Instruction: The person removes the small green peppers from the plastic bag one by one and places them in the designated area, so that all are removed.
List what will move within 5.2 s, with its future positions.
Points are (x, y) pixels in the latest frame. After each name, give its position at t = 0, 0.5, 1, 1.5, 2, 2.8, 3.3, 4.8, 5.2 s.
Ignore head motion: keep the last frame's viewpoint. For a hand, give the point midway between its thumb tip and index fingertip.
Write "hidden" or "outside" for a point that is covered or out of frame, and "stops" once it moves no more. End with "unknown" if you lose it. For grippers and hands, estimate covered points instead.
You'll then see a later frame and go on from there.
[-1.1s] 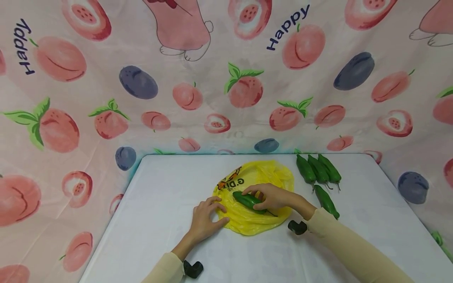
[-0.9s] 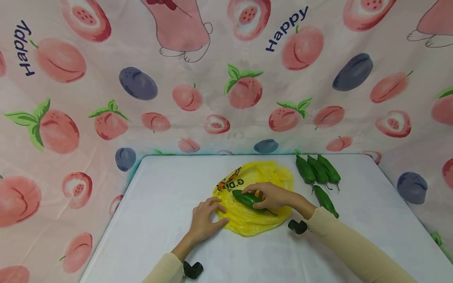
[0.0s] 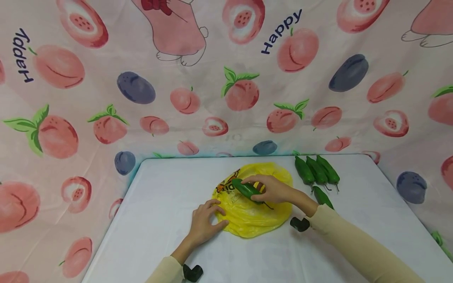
green pepper: (248, 190) (248, 185) (253, 186) (271, 183) (288, 184) (314, 185) (335, 190) (343, 197) (342, 198)
right hand: (247, 191) (247, 186) (252, 186) (270, 184) (287, 184) (314, 185) (334, 188) (342, 193) (340, 196)

